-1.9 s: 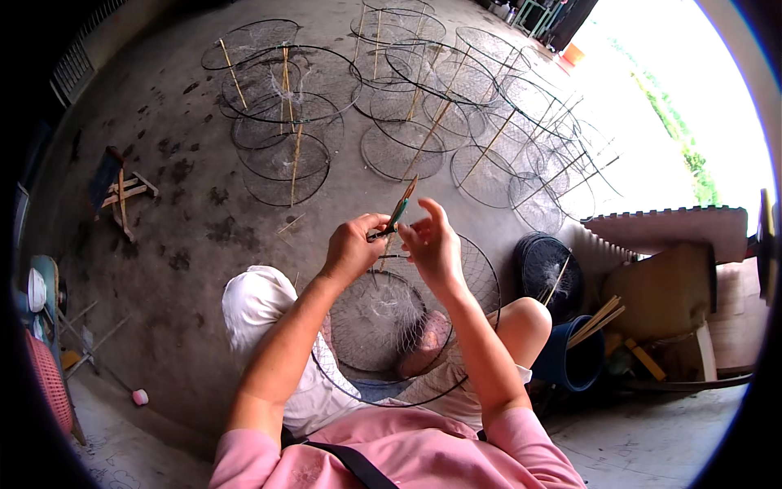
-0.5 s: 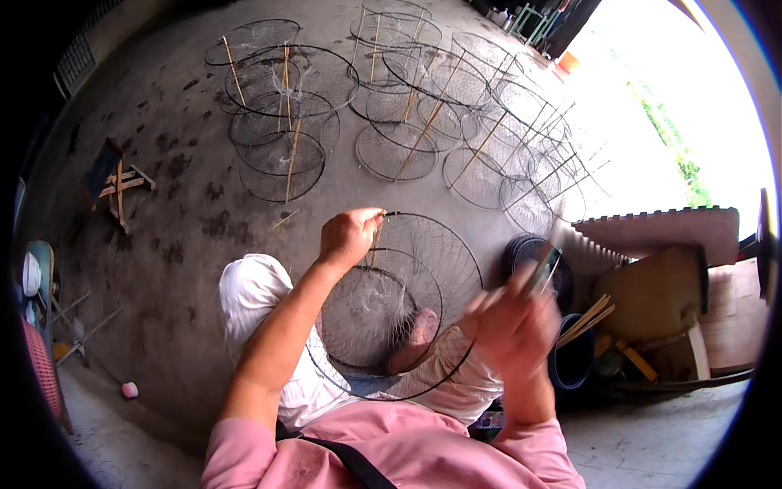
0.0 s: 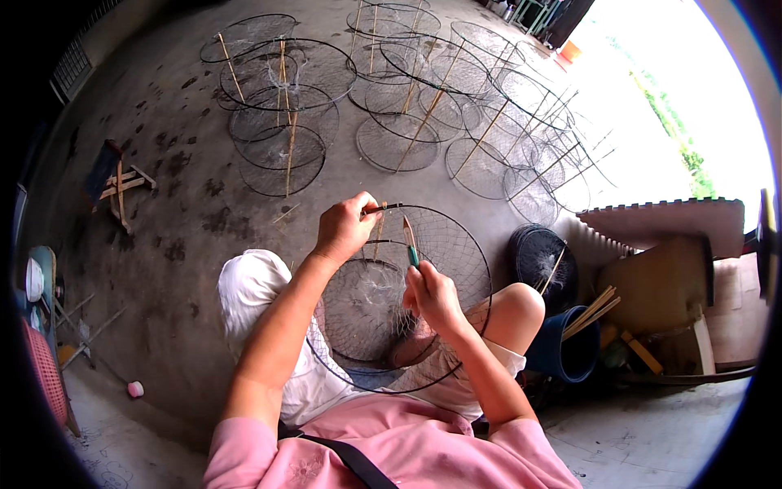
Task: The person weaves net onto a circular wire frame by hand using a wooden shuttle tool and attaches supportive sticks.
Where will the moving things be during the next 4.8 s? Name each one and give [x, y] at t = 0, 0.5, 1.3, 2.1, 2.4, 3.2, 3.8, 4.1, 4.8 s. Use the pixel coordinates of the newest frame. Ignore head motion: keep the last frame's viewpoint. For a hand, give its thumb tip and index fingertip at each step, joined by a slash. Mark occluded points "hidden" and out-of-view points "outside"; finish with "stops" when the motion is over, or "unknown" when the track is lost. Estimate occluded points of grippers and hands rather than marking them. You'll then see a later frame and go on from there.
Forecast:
circular wire-frame net trap: [397, 300] [397, 302] [399, 303] [396, 299] [391, 289] [382, 287] stops
wooden netting shuttle with green twine: [412, 248] [389, 192] [402, 243] [572, 136] [358, 351] [339, 252] [259, 234] [343, 253] [294, 246]
left hand: [380, 213]/[371, 210] [379, 220]/[380, 206] [371, 230]/[389, 209] [381, 210]/[381, 204] [369, 195]/[372, 192] [350, 283]/[362, 286] [286, 268]/[312, 264] [352, 289]/[376, 283] [310, 262]/[318, 266]
right hand: [410, 271]/[411, 286] [390, 222]/[400, 207] [398, 259]/[409, 254] [572, 151]/[555, 165] [355, 360]/[365, 365] [485, 346]/[483, 350] [535, 336]/[530, 337] [379, 258]/[377, 251] [500, 348]/[496, 349]

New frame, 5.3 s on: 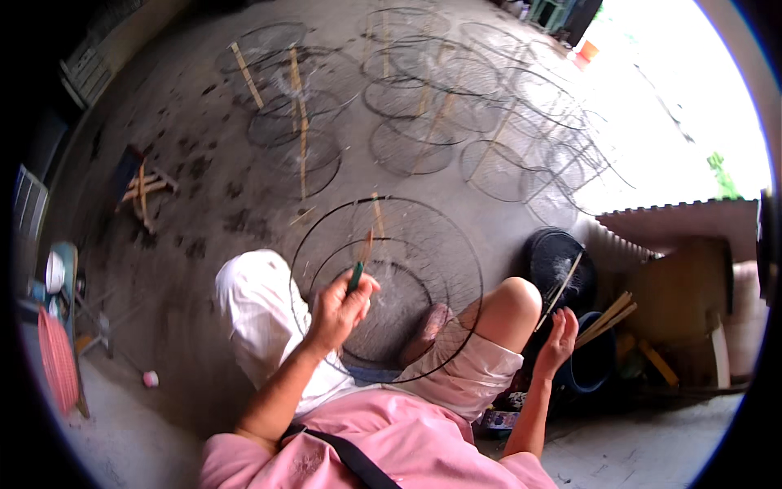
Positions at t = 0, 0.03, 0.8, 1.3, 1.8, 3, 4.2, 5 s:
circular wire-frame net trap: [386, 289] [386, 289] [388, 287] [394, 248] [386, 229] [387, 217] [389, 213] [398, 213]
wooden netting shuttle with green twine: [359, 269] [368, 279] [392, 197] [435, 169] [464, 272] [457, 272] [554, 334] [509, 349]
blue plastic bucket: [588, 353] [588, 353] [588, 353] [588, 353] [588, 353] [588, 353] [587, 352] [551, 352]
left hand: [371, 288]/[378, 296] [381, 294]/[387, 303] [321, 336]/[331, 342] [316, 274]/[327, 282] [315, 258]/[325, 263] [339, 289]/[331, 275] [359, 286]/[359, 282] [358, 292]/[359, 288]
right hand: [549, 324]/[551, 316] [539, 320]/[542, 310] [408, 201]/[408, 197] [445, 172]/[443, 158] [453, 275]/[454, 266] [447, 269]/[441, 276] [562, 337]/[564, 331] [513, 363]/[514, 345]

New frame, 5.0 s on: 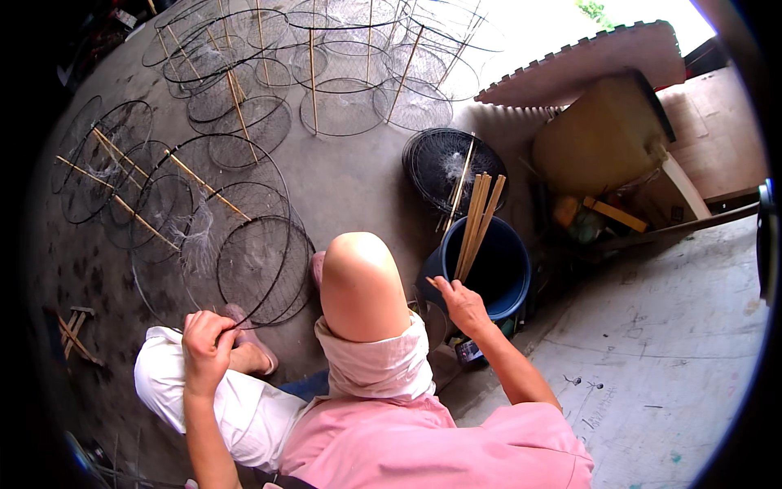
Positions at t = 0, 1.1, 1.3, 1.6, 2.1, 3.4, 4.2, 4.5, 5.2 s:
circular wire-frame net trap: [222, 232] [211, 248] [209, 249] [215, 260] [208, 264] [198, 265] [195, 267] [194, 253] [194, 262]
wooden netting shuttle with green twine: [436, 285] [477, 184] [489, 157] [616, 223] outside [236, 371] [218, 273] [302, 283] [284, 300]
notched bamboo support stick: hidden [472, 222] [474, 212] [402, 285] outside [223, 370] [225, 278] [242, 271] [295, 361]
left hand: [233, 332]/[229, 329] [242, 311]/[231, 312] [246, 308]/[237, 309] [242, 309]/[241, 302] [235, 304]/[240, 296] [227, 306]/[239, 293] [242, 311]/[241, 302] [249, 309]/[244, 299] [276, 353]/[272, 345]
right hand: [449, 296]/[439, 279] [470, 184]/[476, 183] [477, 162]/[483, 160] [540, 236]/[560, 143] unknown

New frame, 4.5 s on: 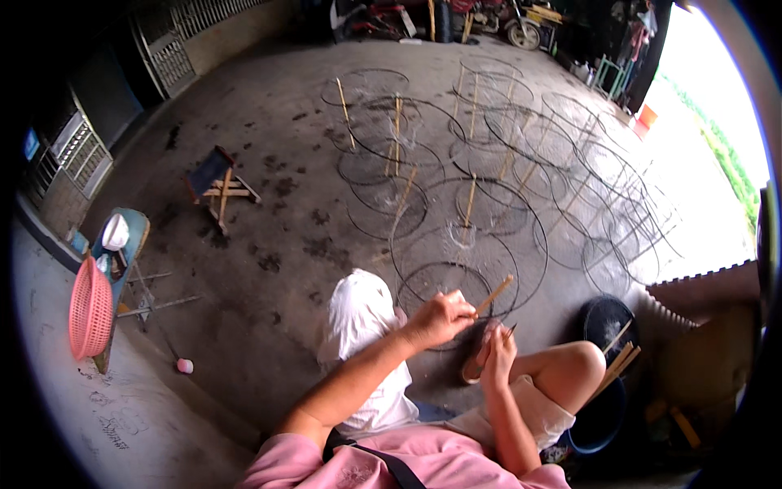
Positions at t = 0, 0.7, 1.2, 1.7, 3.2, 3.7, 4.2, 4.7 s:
circular wire-frame net trap: [467, 259] [469, 264] [477, 275] [468, 281] [449, 268] [457, 259] [466, 255] [468, 253]
wooden netting shuttle with green twine: [506, 335] [465, 339] [442, 340] [434, 348] [441, 346] [472, 329] [471, 325] [482, 318]
notched bamboo support stick: [491, 297] [478, 376] [474, 388] [445, 387] [431, 331] [457, 329] [461, 317] [474, 311]
left hand: [472, 322]/[474, 314] [468, 362]/[473, 355] [473, 374]/[479, 364] [451, 374]/[461, 364] [443, 335]/[441, 334] [457, 336]/[455, 334] [454, 308]/[464, 301] [473, 313]/[470, 306]
right hand: [497, 326]/[490, 329] [454, 324]/[444, 323] [456, 324]/[442, 321] [445, 333]/[432, 328] [441, 334]/[431, 327] [461, 329]/[469, 324] [457, 324]/[462, 322] [461, 316]/[466, 321]

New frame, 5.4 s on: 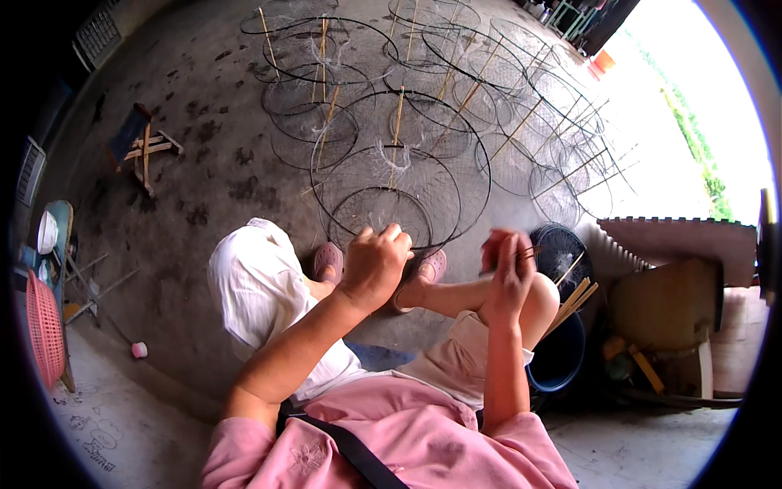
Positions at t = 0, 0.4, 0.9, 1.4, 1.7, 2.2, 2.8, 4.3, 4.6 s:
wooden netting shuttle with green twine: [518, 256] [446, 251] [454, 260] [519, 289] [501, 315] [548, 312] [399, 274] [403, 267] [401, 267]
notched bamboo support stick: [405, 251] [402, 255] [396, 256] [390, 258] stops
left hand: [409, 253]/[404, 248] [402, 256]/[401, 250] [396, 257]/[399, 251] [378, 249]/[381, 242] [372, 238]/[371, 236] [380, 240]/[378, 238] [383, 246]/[389, 236] [378, 253]/[385, 242] [376, 252]/[383, 241]
right hand: [501, 239]/[484, 236] [441, 233]/[425, 252] [453, 244]/[433, 259] [531, 269]/[513, 278] [502, 292]/[488, 298] [541, 300]/[529, 308] [407, 296]/[418, 296] [413, 282]/[423, 281] [413, 280]/[425, 281]

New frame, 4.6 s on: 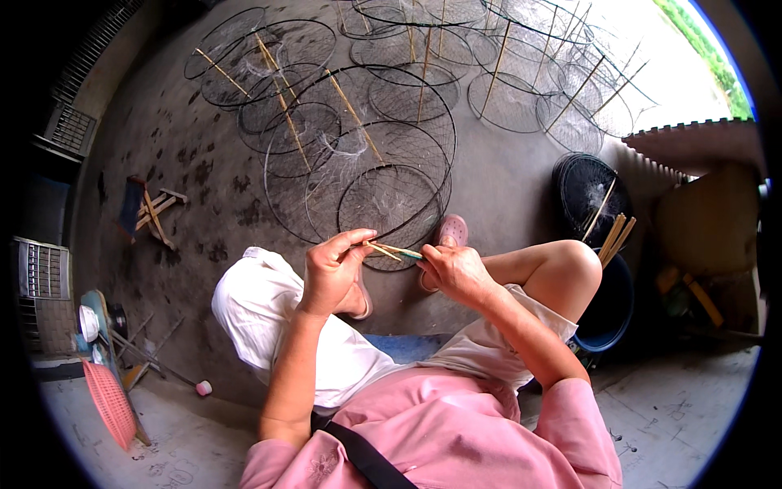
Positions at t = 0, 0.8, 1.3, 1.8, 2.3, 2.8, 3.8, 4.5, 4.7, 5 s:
wooden netting shuttle with green twine: [403, 253] [391, 256] [380, 237] [373, 224] [344, 318] [523, 213] [517, 399] [403, 236] [369, 203] [302, 264]
left hand: [366, 249]/[370, 235] [371, 253]/[367, 232] [377, 251]/[364, 234] [393, 252]/[393, 237] [384, 243]/[384, 235] [382, 240]/[379, 234] [372, 202]/[368, 201] [376, 223]/[373, 213] [384, 228]/[377, 220] [387, 232]/[383, 212]
right hand: [419, 264]/[434, 261] [403, 273]/[413, 272] [384, 263]/[386, 270] [408, 257]/[419, 248] [363, 324]/[352, 314] [518, 215]/[512, 211] [486, 398]/[475, 412] [411, 256]/[420, 250] [405, 230]/[407, 222] [341, 275]/[334, 263]

